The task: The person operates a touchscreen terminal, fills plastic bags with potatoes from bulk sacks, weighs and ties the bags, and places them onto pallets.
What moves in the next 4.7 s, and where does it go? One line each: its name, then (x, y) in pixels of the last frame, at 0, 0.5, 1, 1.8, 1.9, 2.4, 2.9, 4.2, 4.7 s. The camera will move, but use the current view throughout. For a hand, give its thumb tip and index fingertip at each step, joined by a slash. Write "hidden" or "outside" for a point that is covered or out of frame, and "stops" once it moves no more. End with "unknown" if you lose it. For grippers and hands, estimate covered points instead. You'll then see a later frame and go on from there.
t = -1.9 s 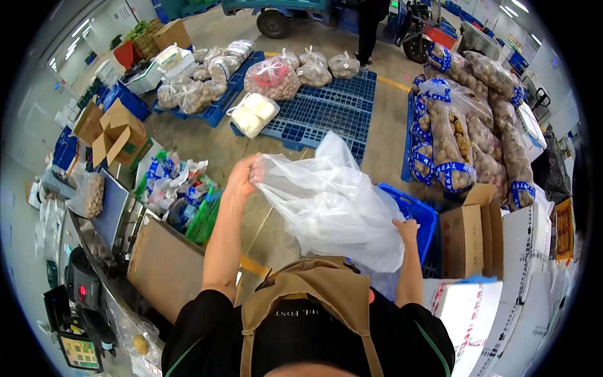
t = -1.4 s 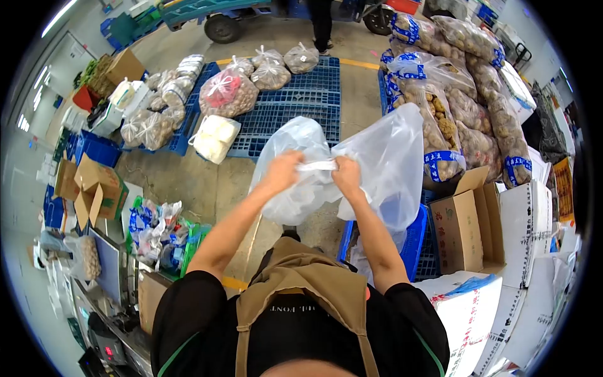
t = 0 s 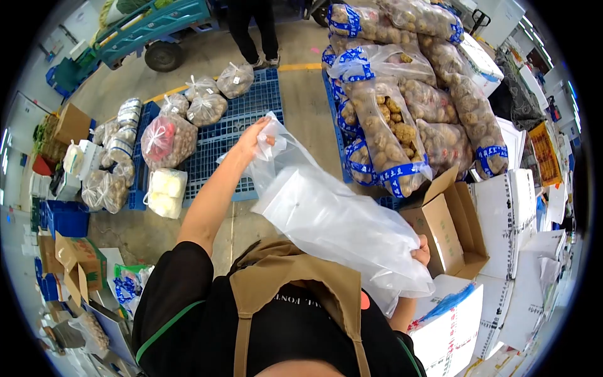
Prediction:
translucent white plastic bag: (334, 221) (312, 163) (299, 145) (321, 147) (322, 148) (317, 172) (317, 192) (259, 119) (280, 127)
left hand: (269, 119)/(269, 119) (264, 82)/(266, 83) (277, 93)/(276, 88) (295, 133)/(288, 130) (304, 135)/(292, 124) (315, 165)/(319, 154) (397, 228)/(406, 206) (240, 106)/(244, 97) (231, 100)/(229, 98)
right hand: (412, 249)/(412, 246) (358, 190)/(356, 191) (340, 149)/(333, 150) (332, 136)/(320, 129) (335, 137)/(323, 129) (312, 180)/(305, 175) (332, 194)/(324, 188) (283, 125)/(286, 120) (337, 136)/(337, 135)

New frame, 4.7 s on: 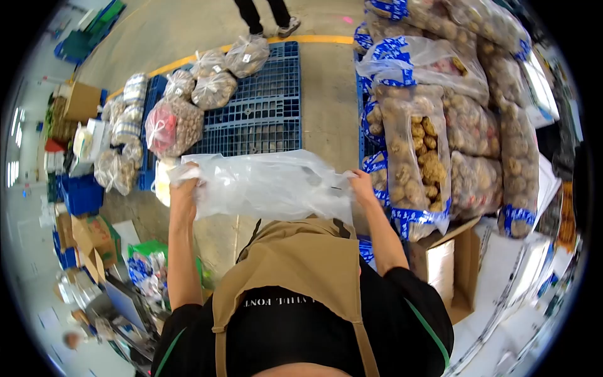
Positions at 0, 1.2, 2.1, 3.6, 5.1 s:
translucent white plastic bag: (269, 186) (370, 164) (477, 109) (468, 70) (472, 74)
rough brown potato: hidden hidden hidden (460, 68) (469, 106)
left hand: (197, 176)/(195, 169) (290, 113)/(296, 114) (411, 62)/(414, 66) (437, 59)/(437, 62) (437, 52)/(441, 57)
right hand: (347, 179)/(349, 174) (398, 156)/(394, 150) (524, 143)/(528, 145) (459, 64)/(463, 60) (477, 109)/(473, 112)

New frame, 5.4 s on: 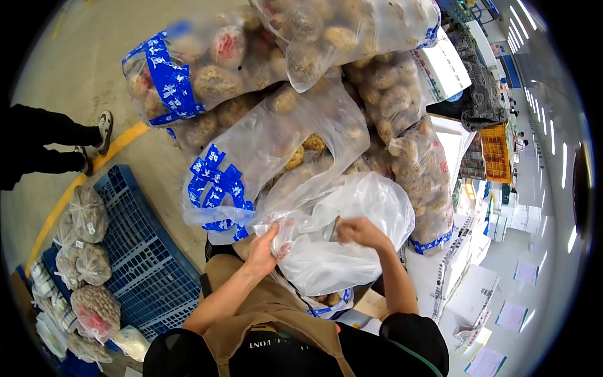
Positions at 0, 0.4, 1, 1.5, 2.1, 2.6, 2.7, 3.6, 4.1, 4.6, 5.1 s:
translucent white plastic bag: (339, 236) (318, 233) (334, 228) (334, 227) (320, 226) (327, 224) (332, 224) (325, 216) (338, 215) (325, 227) (339, 221)
dirt-speckled potato: (314, 142) (308, 142) (330, 225) (327, 222) (327, 222) (327, 222) (327, 222) hidden hidden hidden hidden
yellow-brown potato: (295, 157) (295, 157) (295, 157) (300, 166) (320, 242) (320, 242) (320, 242) (320, 242) hidden hidden hidden
smooth yellow potato: (285, 100) (285, 100) (285, 100) (285, 100) (283, 98) (299, 153) (318, 184) (318, 220) hidden hidden hidden
large brown potato: hidden hidden hidden hidden hidden hidden hidden (356, 139) (324, 226) (321, 228) hidden
oval brown potato: hidden hidden hidden hidden hidden hidden hidden (322, 139) (322, 139) (319, 150) (330, 233)
left hand: (276, 225)/(284, 220) (265, 227)/(270, 222) (270, 221)/(277, 216) (267, 226)/(272, 223) (267, 230)/(276, 226) (263, 225)/(272, 221) (264, 220)/(272, 216) (280, 225)/(292, 226) (276, 213)/(287, 211) (271, 233)/(289, 232) (272, 226)/(289, 224)
right hand: (344, 230)/(341, 231) (310, 146)/(313, 138) (334, 221)/(330, 208) (295, 178)/(299, 154) (285, 118)/(291, 108) (297, 163)/(300, 140) (321, 203)/(320, 172) (346, 138)/(348, 134) (338, 235)/(326, 216) (316, 154)/(324, 144) (347, 242)/(331, 220)

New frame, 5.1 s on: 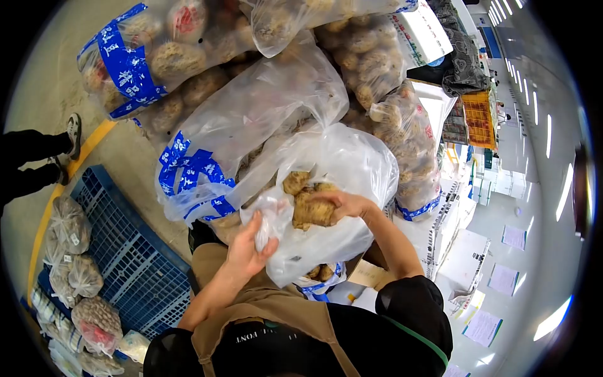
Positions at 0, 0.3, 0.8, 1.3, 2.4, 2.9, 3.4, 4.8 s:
translucent white plastic bag: (325, 198) (339, 221) (329, 207) (324, 202) (323, 206) (322, 208) (329, 222) (329, 222)
nearly empty clear sack with blue tape: (250, 132) (250, 132) (250, 132) (256, 126) (256, 128) (253, 128) (244, 119) (243, 131)
oblong yellow potato: hidden hidden hidden hidden hidden hidden (296, 124) (273, 147)
left hand: (251, 210)/(270, 206) (269, 238)/(287, 228) (272, 252)/(286, 245) (262, 239)/(270, 232) (260, 239)/(277, 233) (258, 245)/(271, 235) (236, 215)/(225, 177) (207, 107)/(209, 111)
right hand: (335, 218)/(315, 195) (384, 229)/(378, 221) (313, 103)/(321, 98) (323, 94)/(336, 89) (323, 109)/(325, 103) (318, 107)/(323, 99) (306, 137)/(303, 117) (286, 157)/(281, 128)

